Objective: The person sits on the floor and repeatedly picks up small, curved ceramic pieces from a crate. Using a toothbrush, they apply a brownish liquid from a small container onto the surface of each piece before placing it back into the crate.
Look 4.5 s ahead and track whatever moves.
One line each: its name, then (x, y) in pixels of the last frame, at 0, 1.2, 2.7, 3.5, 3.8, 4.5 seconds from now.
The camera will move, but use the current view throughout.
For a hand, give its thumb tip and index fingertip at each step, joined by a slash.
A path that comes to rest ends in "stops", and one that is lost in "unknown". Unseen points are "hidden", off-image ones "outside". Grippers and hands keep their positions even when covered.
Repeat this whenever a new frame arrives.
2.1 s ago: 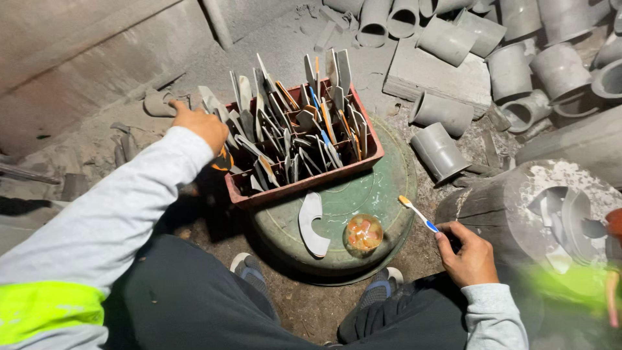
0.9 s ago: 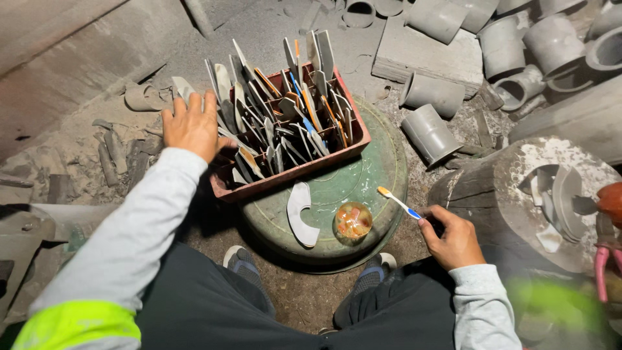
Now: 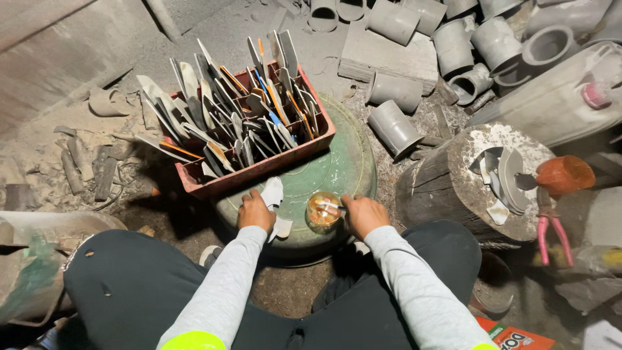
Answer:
blue and white toothbrush: (333, 206) (363, 228) (339, 214) (335, 224) (354, 191) (333, 209)
white curved flat piece: (271, 197) (257, 195) (283, 198) (284, 198) (291, 205) (277, 195)
left hand: (270, 213)/(254, 195) (226, 188)/(253, 194) (258, 197)/(271, 198) (262, 200)/(270, 194) (270, 203)/(279, 205) (252, 197)/(268, 199)
right hand: (349, 214)/(345, 202) (381, 235)/(382, 227) (355, 229)/(351, 216) (354, 232)/(348, 221) (373, 206)/(370, 195) (351, 219)/(345, 207)

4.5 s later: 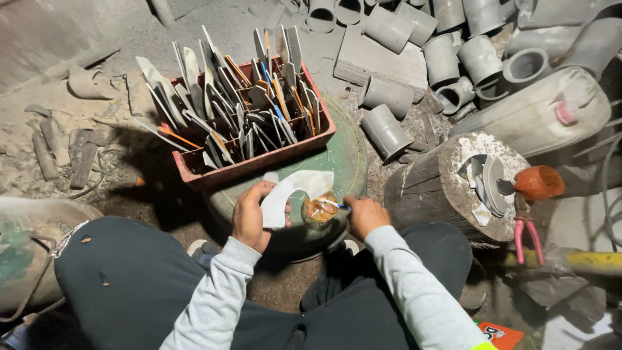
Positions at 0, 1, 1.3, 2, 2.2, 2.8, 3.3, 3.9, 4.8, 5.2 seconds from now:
blue and white toothbrush: (334, 204) (323, 215) (318, 213) (339, 199) (341, 199) (379, 179) (368, 188) (356, 180) (354, 218) (348, 230)
white curved flat piece: (291, 186) (304, 188) (309, 188) (302, 185) (300, 184) (304, 175) (314, 191) (329, 220) (308, 198) (307, 201)
left hand: (265, 186)/(281, 189) (275, 189)/(290, 190) (280, 189)/(297, 193) (276, 187)/(294, 190) (273, 188)/(289, 188) (268, 182)/(286, 181) (316, 210)/(315, 175) (282, 233)/(310, 210) (275, 222)/(289, 196) (273, 223)/(287, 199)
right hand: (352, 214)/(346, 202) (347, 230)/(341, 214) (342, 232)/(338, 217) (355, 218)/(356, 205) (352, 217)/(353, 204) (388, 199)/(390, 190) (358, 210)/(342, 209) (373, 200)/(369, 202) (371, 226)/(370, 218) (375, 240)/(366, 240)

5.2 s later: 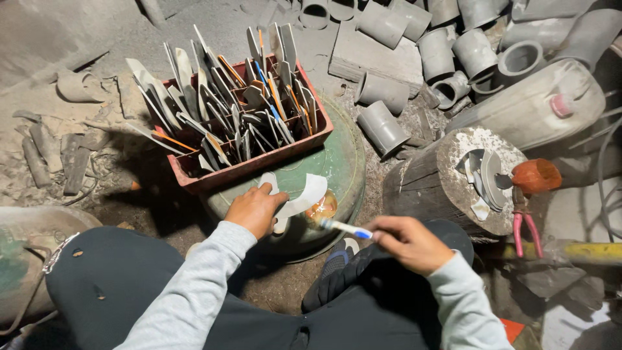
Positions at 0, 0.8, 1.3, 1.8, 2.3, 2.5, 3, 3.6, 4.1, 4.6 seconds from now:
blue and white toothbrush: (348, 228) (351, 205) (347, 208) (375, 195) (357, 208) (376, 191) (339, 211) (354, 192) (331, 217) (373, 188)
white curved flat piece: (305, 200) (310, 202) (318, 215) (318, 212) (317, 209) (319, 211) (313, 212) (318, 207) (317, 204) (251, 168)
left hand: (272, 223)/(285, 198) (277, 223)/(292, 202) (275, 225)/(300, 208) (276, 226)/(299, 206) (282, 232)/(300, 206) (282, 233)/(302, 209) (281, 231)/(296, 210) (282, 232)/(301, 204) (286, 230)/(294, 191) (211, 199)/(226, 166)
right hand: (375, 238)/(366, 238) (370, 221)/(363, 208) (373, 217)/(365, 208) (395, 209)/(391, 200) (380, 222)/(372, 210) (397, 205)/(392, 194) (362, 229)/(357, 216) (377, 206)/(373, 195) (355, 236)/(349, 222) (389, 203)/(388, 195)

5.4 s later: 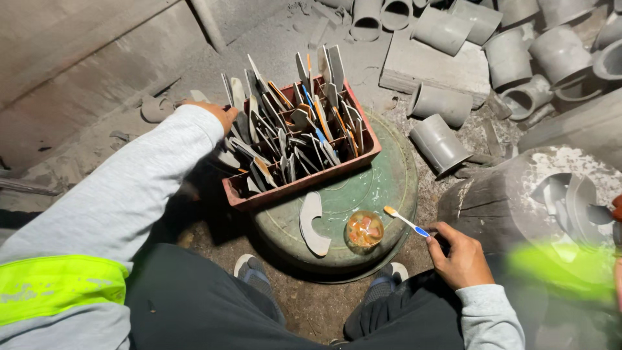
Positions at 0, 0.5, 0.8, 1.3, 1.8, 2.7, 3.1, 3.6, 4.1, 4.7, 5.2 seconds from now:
blue and white toothbrush: (408, 223) (403, 223) (404, 223) (375, 225) (365, 221) (386, 227) (388, 226) (413, 207) (371, 230) (377, 233) (377, 233)
brown-stained curved flat piece: (308, 226) (308, 226) (308, 226) (299, 222) (299, 217) (324, 237) (308, 235) (307, 233) (316, 240) (426, 312) (562, 275)
left hand: (227, 117)/(230, 111) (229, 129)/(237, 118) (228, 140)/(242, 117) (304, 224)/(295, 215) (297, 225)/(288, 214) (303, 224)/(317, 223) (285, 225)/(297, 222) (282, 221)/(296, 219) (290, 227)/(302, 227) (384, 313)/(393, 312) (306, 255)/(298, 225)
right hand: (429, 240)/(429, 227) (423, 236)/(421, 224) (424, 237)/(422, 226) (394, 243)/(395, 229) (384, 237)/(376, 224) (405, 248)/(403, 236) (410, 252)/(406, 243) (429, 240)/(421, 234) (389, 256)/(388, 237) (431, 324)/(448, 286) (603, 292)/(617, 291)

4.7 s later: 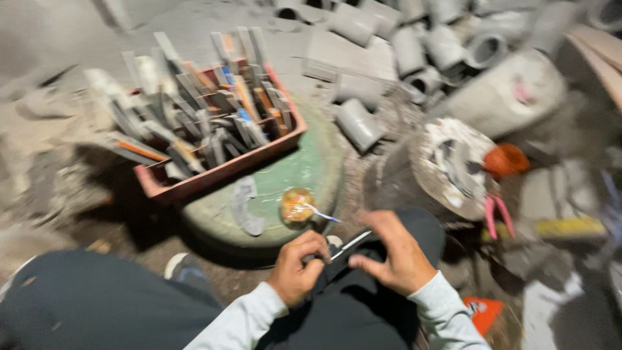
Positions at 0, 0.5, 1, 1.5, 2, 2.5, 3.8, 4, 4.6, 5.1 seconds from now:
blue and white toothbrush: (321, 214) (321, 214) (321, 214) (321, 214) (321, 214) (321, 214) (321, 214) (321, 214) (300, 203) (301, 211)
brown-stained curved flat piece: (350, 245) (445, 207) (451, 196) (402, 254) (409, 248) (414, 246) (188, 241) (225, 216) (233, 203) (235, 202)
left hand: (319, 262)/(326, 259) (239, 222)/(227, 195) (131, 257)/(114, 244) (369, 204)/(391, 206) (388, 207)/(394, 204) (350, 191)/(361, 187) (166, 246)/(189, 241) (206, 219)/(222, 214) (218, 202)/(232, 206) (220, 201)/(237, 203)
right hand: (357, 261)/(365, 224) (472, 214)/(480, 212) (466, 208)/(474, 204) (429, 248)/(430, 246) (445, 212)/(471, 202) (457, 240)/(449, 250) (315, 322)/(311, 308) (313, 251)/(317, 244) (299, 202)/(306, 194) (332, 210)/(334, 202)

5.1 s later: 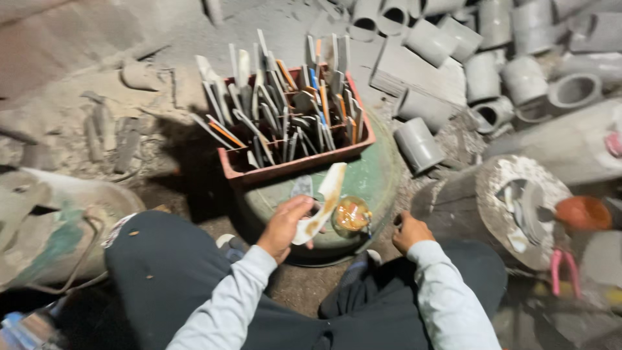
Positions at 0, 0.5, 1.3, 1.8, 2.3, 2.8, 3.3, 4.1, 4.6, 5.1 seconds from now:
blue and white toothbrush: (363, 224) (366, 231) (366, 215) (370, 210) (368, 209) (362, 208) (371, 207) (472, 227) (393, 234) (392, 249)
brown-stained curved flat piece: (326, 206) (321, 206) (303, 193) (306, 195) (335, 203) (326, 198) (327, 196) (341, 211) (354, 226) (362, 233)
left hand: (311, 202)/(323, 207) (305, 199)/(318, 204) (284, 188)/(299, 193) (286, 190)/(301, 195) (321, 198)/(334, 204) (309, 190)/(321, 197) (309, 188)/(321, 198) (314, 194)/(327, 208) (327, 219)/(336, 220) (330, 226)/(340, 230)
right hand: (397, 231)/(399, 223) (366, 236)/(371, 226) (362, 230)/(368, 228) (354, 225)/(373, 213) (357, 226)/(375, 215) (384, 224)/(375, 214) (384, 220)/(382, 211) (485, 265)/(478, 249) (421, 258)/(412, 236) (423, 268)/(409, 246)

